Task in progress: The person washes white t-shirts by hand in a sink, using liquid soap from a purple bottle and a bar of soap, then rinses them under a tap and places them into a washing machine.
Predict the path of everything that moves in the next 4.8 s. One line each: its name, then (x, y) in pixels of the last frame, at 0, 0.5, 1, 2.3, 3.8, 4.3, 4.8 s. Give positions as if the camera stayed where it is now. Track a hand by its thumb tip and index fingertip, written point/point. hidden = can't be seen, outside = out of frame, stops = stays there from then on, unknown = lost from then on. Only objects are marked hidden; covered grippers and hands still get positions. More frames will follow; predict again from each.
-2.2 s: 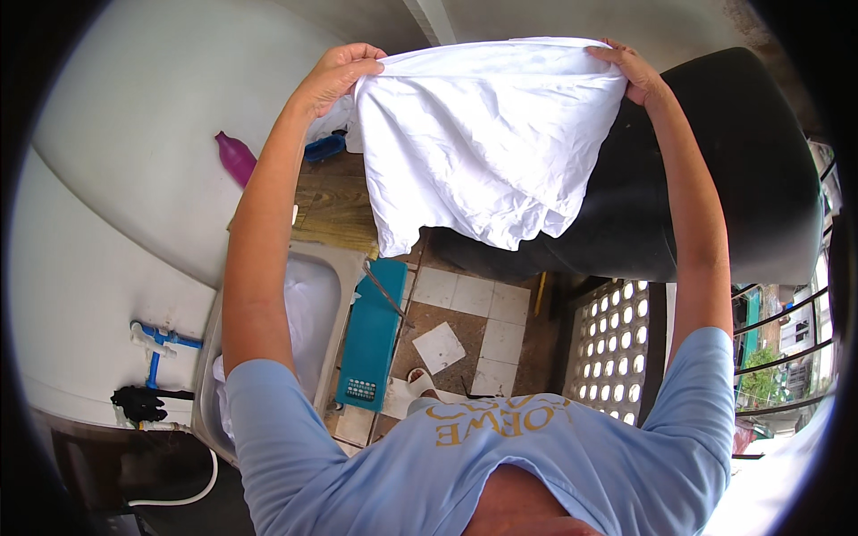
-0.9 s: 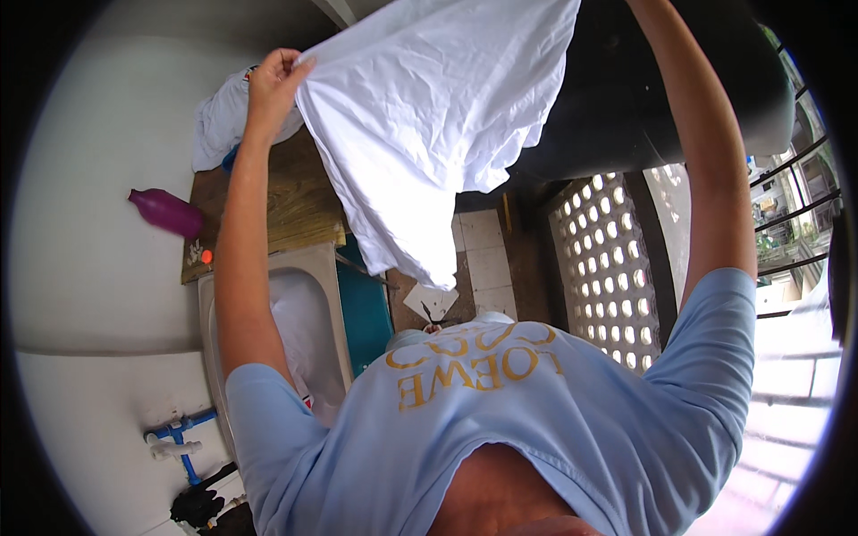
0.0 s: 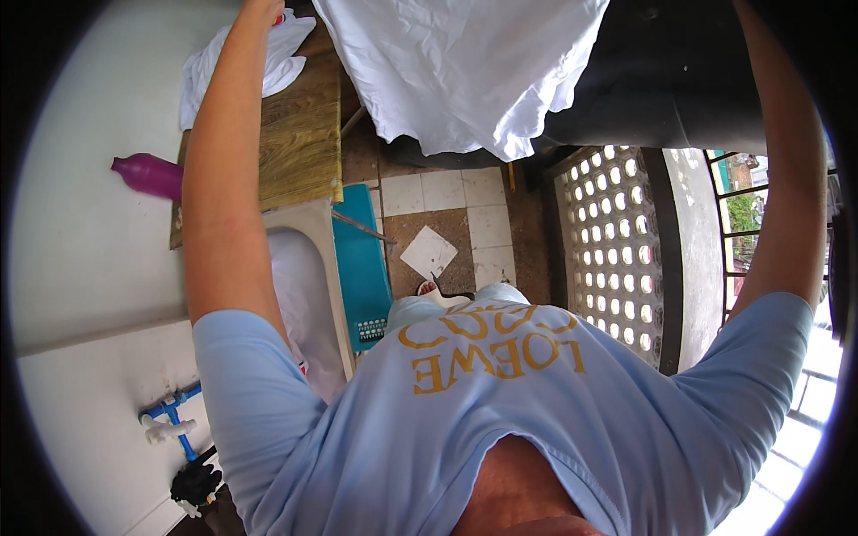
white sleeveless Dickies shirt with yellow stains: (463, 54) (461, 60) (481, 32) (434, 92) (511, 126) (450, 154) (427, 142)
left hand: outside (448, 53)/(424, 28) (443, 34)/(412, 6) (291, 40)/(297, 33) (449, 157)/(461, 136) (362, 108)/(402, 87) (340, 98)/(375, 76)

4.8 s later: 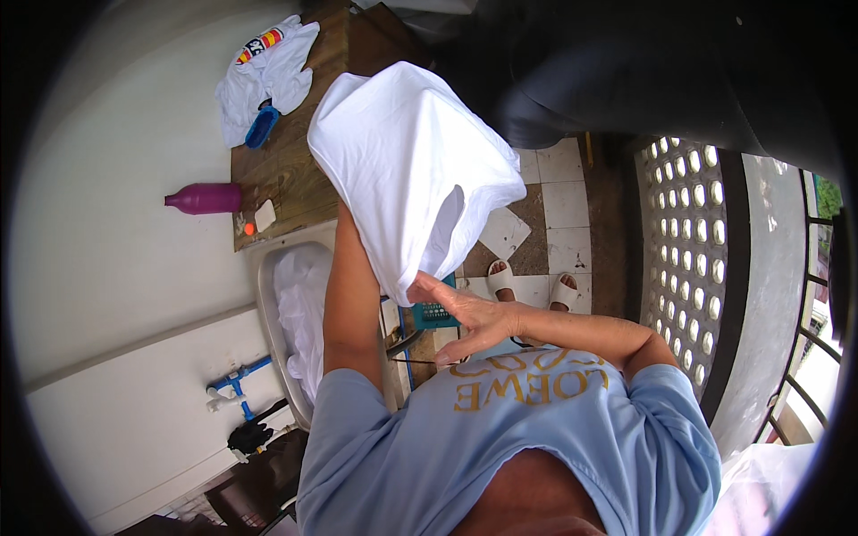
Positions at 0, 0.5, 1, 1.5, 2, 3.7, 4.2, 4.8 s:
white sleeveless Dickies shirt with yellow stains: (409, 167) (393, 172) (435, 186) (418, 146) (440, 118) (418, 40) (408, 83) (383, 145)
left hand: (316, 133)/(352, 96) (297, 126)/(329, 90) (317, 120)/(333, 95) (312, 161)/(312, 147) (295, 77)/(282, 2) (146, 30)/(169, 13) unknown
right hand: (438, 361)/(411, 270) (430, 346)/(407, 252) (527, 161)/(503, 159) outside outside unknown

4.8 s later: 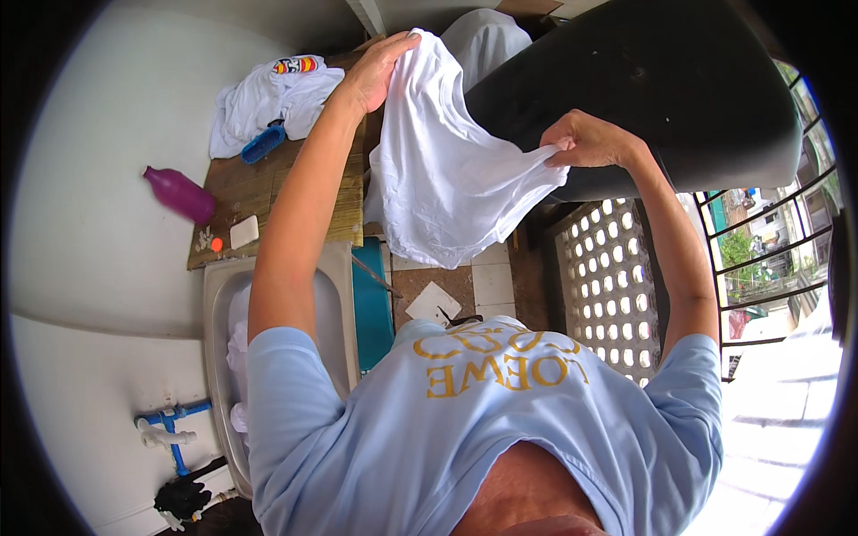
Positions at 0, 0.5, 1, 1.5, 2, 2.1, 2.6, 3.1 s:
white sleeveless Dickies shirt with yellow stains: (449, 167) (441, 163) (462, 157) (449, 129) (450, 119) (464, 122) (471, 147) (440, 143)
left hand: (417, 37)/(429, 41) (487, 66)/(485, 55) (415, 209)/(408, 182) (352, 125)/(318, 124) (399, 103)/(382, 74) (429, 111)/(417, 87) (411, 106)/(413, 102) (350, 74)/(358, 63)
right hand: (552, 162)/(551, 156) (465, 90)/(452, 77) outside/(470, 3) outside outside outside outside (491, 1)/(462, 10)

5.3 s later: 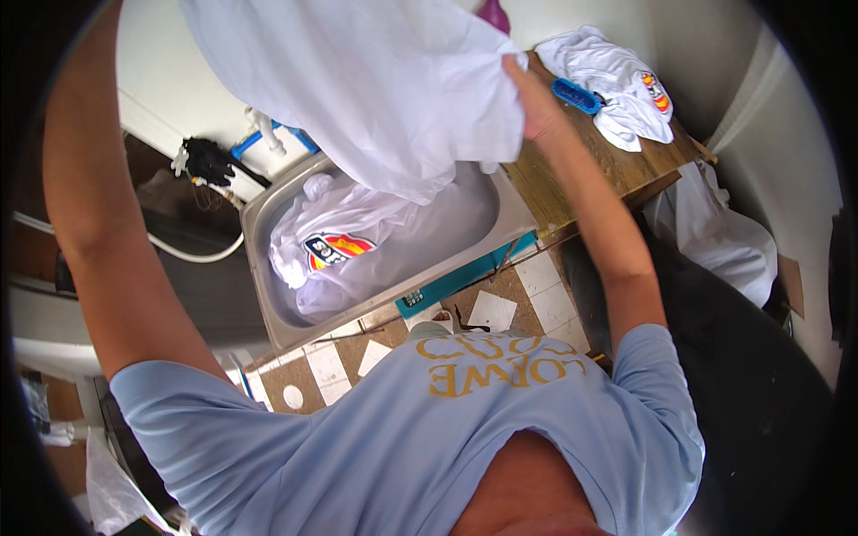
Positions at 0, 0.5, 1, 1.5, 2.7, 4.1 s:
white sleeveless Dickies shirt with yellow stains: (382, 87) (399, 195) (406, 213) (405, 210) (411, 212) (368, 224)
white bar of soap: (494, 118) (494, 118) (494, 118) (494, 118) (438, 156) (427, 168)
right hand: (498, 59)/(477, 67) (396, 143)/(394, 118) (403, 179)/(398, 163) (412, 171)/(409, 164) (433, 152)/(431, 144) (419, 179)/(410, 172)

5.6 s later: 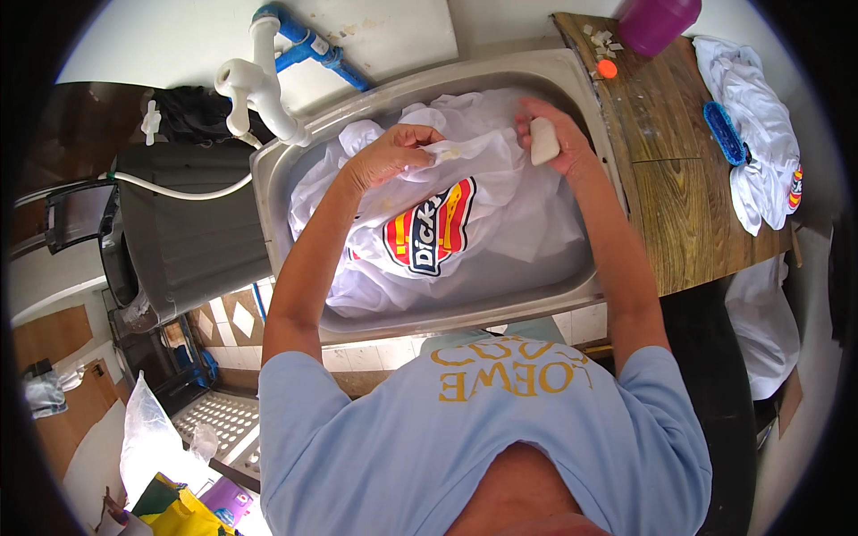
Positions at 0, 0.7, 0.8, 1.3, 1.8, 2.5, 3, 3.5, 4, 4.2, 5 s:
white sleeveless Dickies shirt with yellow stains: (442, 208) (451, 219) (451, 218) (462, 230) (461, 227) (441, 216) (431, 206) stops
white bar of soap: (543, 139) (495, 124) (484, 117) (430, 158) (490, 134) (606, 94) (616, 44) (599, 46) stops
left hand: (431, 161)/(448, 151) (441, 159)/(456, 144) (441, 160)/(455, 145) (406, 149)/(444, 141) (402, 146)/(454, 143) (348, 164)/(366, 166) (450, 206)/(449, 187) (543, 214)/(543, 200) (515, 186)/(523, 187) (519, 184)/(526, 186) (555, 182)/(556, 181)
right hand: (529, 112)/(520, 108) (468, 115)/(468, 109) (457, 113)/(460, 101) (412, 163)/(418, 140) (479, 101)/(472, 102) (605, 62)/(584, 61) (631, 33)/(626, 27) (517, 106)/(512, 101) (519, 115)/(529, 138) (528, 128)/(533, 135) (778, 156)/(806, 167)

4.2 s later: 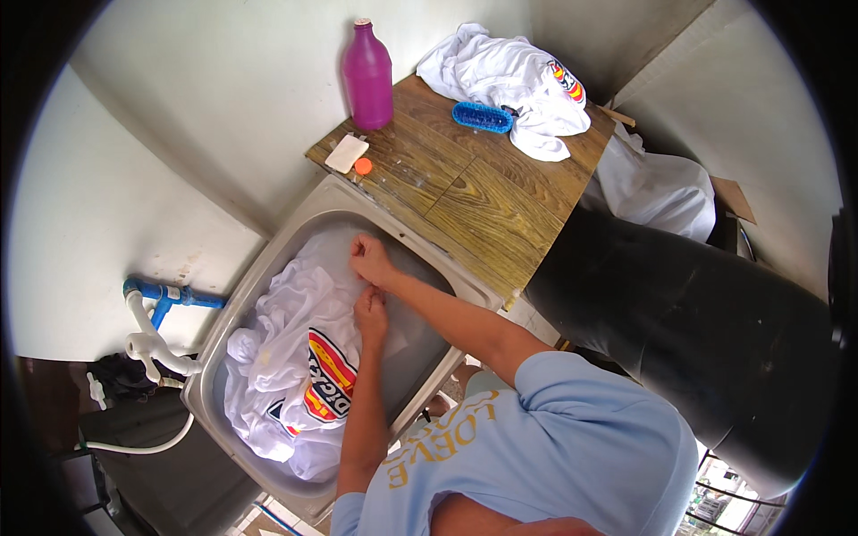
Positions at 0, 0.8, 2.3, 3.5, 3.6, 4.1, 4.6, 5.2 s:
crumpled white Dickies t-shirt: (512, 84) (512, 84) (501, 99) (507, 91) stops
left hand: (374, 298)/(381, 295) (383, 280)/(384, 278) (491, 69)/(455, 72) (401, 319)/(393, 311) (400, 320)/(396, 312) (332, 291)/(350, 269) (364, 281)/(355, 278) (337, 297)/(344, 278)
right hand: (346, 255)/(353, 257) (535, 80)/(563, 57) (549, 77)/(542, 73) (363, 273)/(352, 268) (357, 266)/(352, 263) (335, 254)/(316, 274) (341, 262)/(341, 254) (322, 271)/(344, 277)

